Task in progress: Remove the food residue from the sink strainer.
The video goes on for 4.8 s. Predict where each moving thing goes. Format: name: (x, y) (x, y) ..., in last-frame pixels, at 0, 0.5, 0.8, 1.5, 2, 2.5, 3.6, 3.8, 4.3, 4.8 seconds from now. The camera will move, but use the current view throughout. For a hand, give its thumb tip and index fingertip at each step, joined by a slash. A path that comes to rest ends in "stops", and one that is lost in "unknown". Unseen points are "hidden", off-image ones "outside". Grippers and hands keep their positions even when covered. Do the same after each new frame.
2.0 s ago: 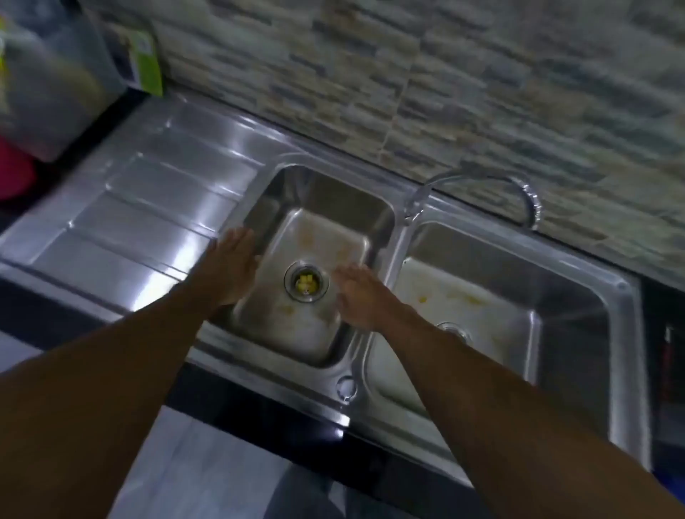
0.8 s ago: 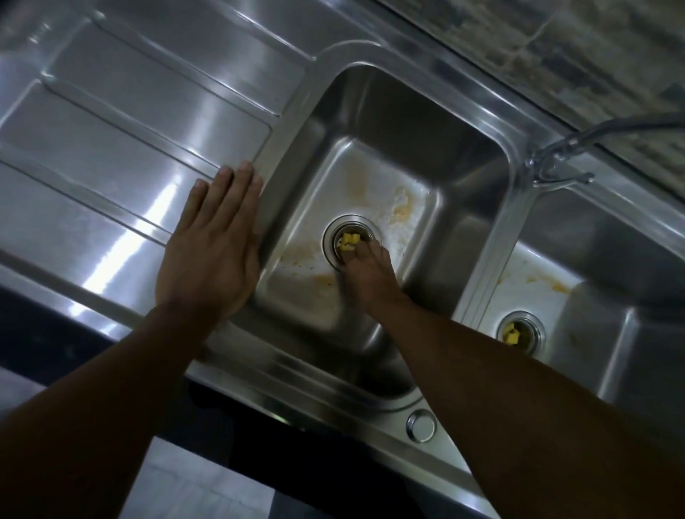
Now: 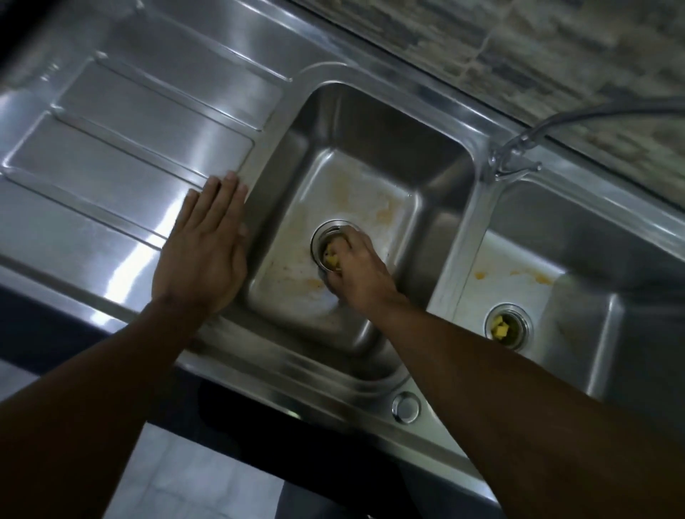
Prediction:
round metal sink strainer basket: (336, 254) (465, 254) (542, 310) (444, 340) stops
round metal sink strainer basket: (505, 327) (505, 327) (505, 327) (505, 327) (505, 327) (505, 328) (514, 337) (516, 355) (523, 381) (528, 383)
left hand: (243, 230)/(238, 187) (363, 284)/(356, 232) (479, 311)/(477, 259) (475, 288)/(476, 248) (478, 290)/(478, 248) (474, 290)/(478, 247) (479, 289)/(479, 249) (481, 291)/(479, 250) (482, 292)/(480, 250) (510, 329)/(498, 277)
right hand: (326, 272)/(330, 245) (450, 286)/(484, 216) (525, 338)/(557, 285) (439, 363)/(451, 318) (471, 341)/(480, 312) (499, 355)/(499, 346) (506, 362)/(526, 328) (509, 382)/(526, 336) (517, 410)/(528, 366) (600, 408)/(610, 376)

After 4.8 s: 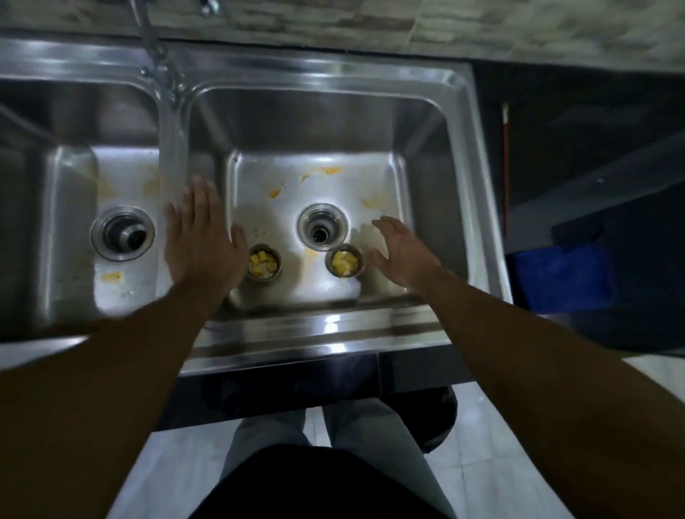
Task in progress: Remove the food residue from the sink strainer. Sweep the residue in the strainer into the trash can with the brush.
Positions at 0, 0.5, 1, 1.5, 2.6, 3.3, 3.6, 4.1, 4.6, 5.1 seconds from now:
round metal sink strainer basket: (262, 263) (262, 263) (262, 263) (262, 263) (268, 265) (339, 261) (469, 332) (515, 440) (470, 432) (464, 424)
thin red-handled paintbrush: (505, 171) (505, 171) (505, 170) (440, 165) (341, 272) (442, 289) (602, 405) outside outside (505, 496)
left hand: (237, 223)/(206, 186) (372, 296)/(363, 267) (367, 293)/(363, 267) (348, 292)/(348, 265) (275, 286)/(263, 244) (350, 295)/(346, 242) (481, 370)/(479, 312) (511, 469)/(528, 422) (462, 455)/(483, 420) (457, 442)/(474, 412)
right hand: (371, 248)/(376, 220) (484, 176)/(487, 154) (500, 180)/(514, 165) (439, 188)/(433, 153) (331, 268)/(328, 255) (418, 275)/(419, 266) (584, 375)/(587, 365) outside (517, 500)/(519, 489) (501, 476)/(501, 467)

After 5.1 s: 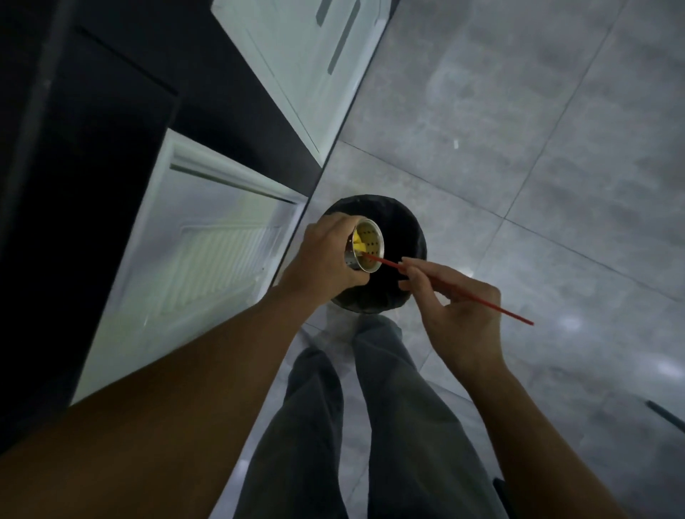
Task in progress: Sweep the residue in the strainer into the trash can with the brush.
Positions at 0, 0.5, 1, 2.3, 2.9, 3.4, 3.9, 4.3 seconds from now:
thin red-handled paintbrush: (444, 288) (437, 299) (439, 302) (446, 290) (438, 284) (438, 280) (438, 286) (425, 283)
left hand: (370, 276)/(359, 219) (369, 281)/(358, 229) (371, 282)/(360, 231) (367, 283)/(358, 234) (368, 273)/(361, 226) stops
right hand: (413, 275)/(411, 259) (406, 283)/(405, 267) (414, 288)/(412, 275) (421, 275)/(419, 263) (415, 271)/(413, 257) (418, 268)/(419, 254) (419, 273)/(420, 260) (407, 272)/(404, 260)

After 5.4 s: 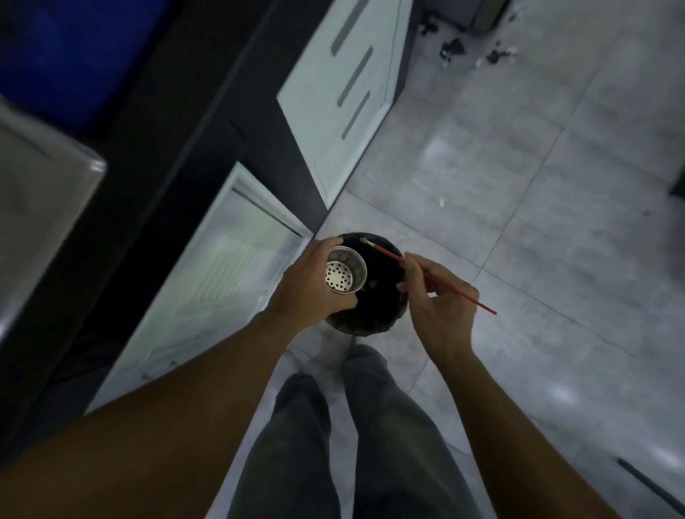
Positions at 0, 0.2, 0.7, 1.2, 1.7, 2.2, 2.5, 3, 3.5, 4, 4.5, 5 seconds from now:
round metal sink strainer basket: (342, 271) (298, 244) outside outside outside outside outside outside outside outside hidden hidden
round metal sink strainer basket: hidden hidden hidden (21, 285) (21, 285) (21, 285) (35, 280) outside outside (293, 183) (347, 236) (347, 260)
thin red-handled paintbrush: (428, 276) (415, 248) outside outside outside outside outside outside (77, 131) (424, 254) (431, 273) (418, 286)
left hand: (358, 300)/(342, 239) (323, 283)/(296, 207) outside outside (15, 351)/outside (29, 315)/outside (67, 293)/(26, 266) outside (24, 198)/outside (317, 231)/(284, 156) (349, 270)/(344, 218) (350, 287)/(343, 243)
right hand: (411, 262)/(407, 252) (387, 224)/(387, 202) outside outside outside outside outside outside (17, 96)/(36, 83) (385, 224)/(369, 216) (408, 257)/(399, 248) (397, 271)/(392, 262)

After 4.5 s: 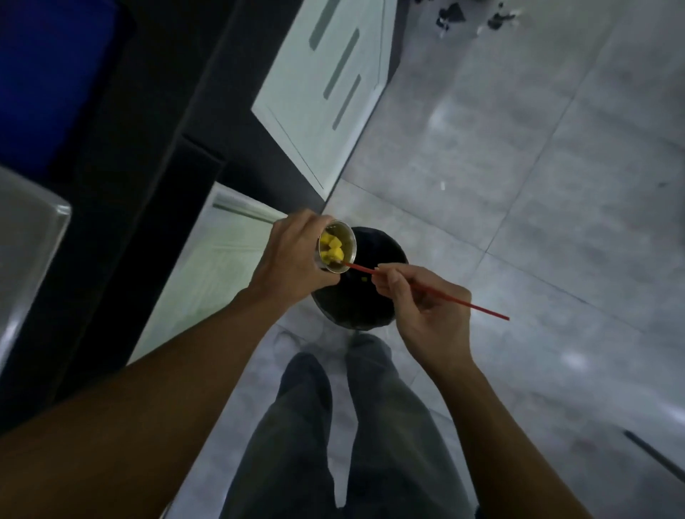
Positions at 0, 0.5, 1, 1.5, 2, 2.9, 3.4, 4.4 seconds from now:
round metal sink strainer basket: (335, 246) (340, 265) (346, 270) (344, 265) (342, 268) (340, 275) (346, 276) (345, 283)
thin red-handled paintbrush: (421, 289) (410, 297) (416, 305) (403, 288) (402, 294) (387, 294) (393, 295) (393, 293)
left hand: (340, 281)/(331, 226) (344, 292)/(335, 247) (349, 295)/(341, 253) (348, 288)/(340, 246) (346, 291)/(339, 248) (343, 295)/(335, 255) (348, 296)/(342, 260) (348, 302)/(342, 270)
right hand: (396, 273)/(386, 263) (388, 282)/(382, 273) (396, 289)/(392, 281) (386, 275)/(381, 267) (386, 282)/(384, 273) (366, 285)/(362, 277) (372, 285)/(369, 276) (376, 288)/(373, 284)

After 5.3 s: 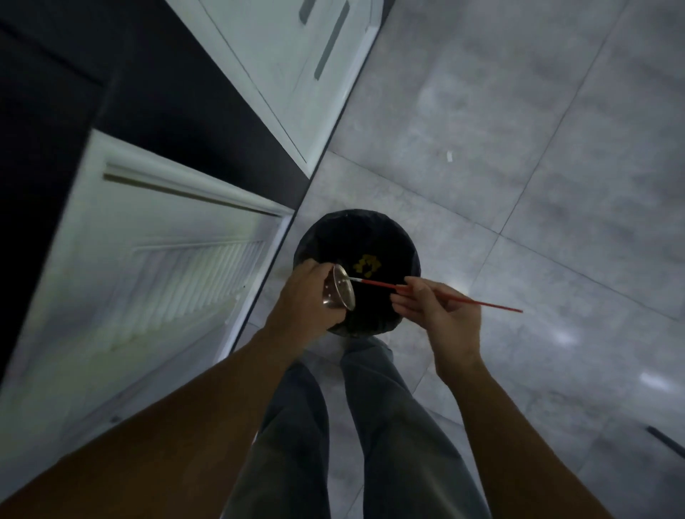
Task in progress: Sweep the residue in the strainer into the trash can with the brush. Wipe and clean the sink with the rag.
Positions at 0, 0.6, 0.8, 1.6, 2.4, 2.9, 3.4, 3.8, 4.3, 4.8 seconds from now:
round metal sink strainer basket: (338, 288) outside hidden outside outside stops
thin red-handled paintbrush: (431, 294) (476, 105) hidden outside outside hidden outside outside outside outside
left hand: (345, 312)/(335, 269) (152, 465)/outside unknown
right hand: (417, 287)/(408, 282) (413, 70)/(335, 77) unknown

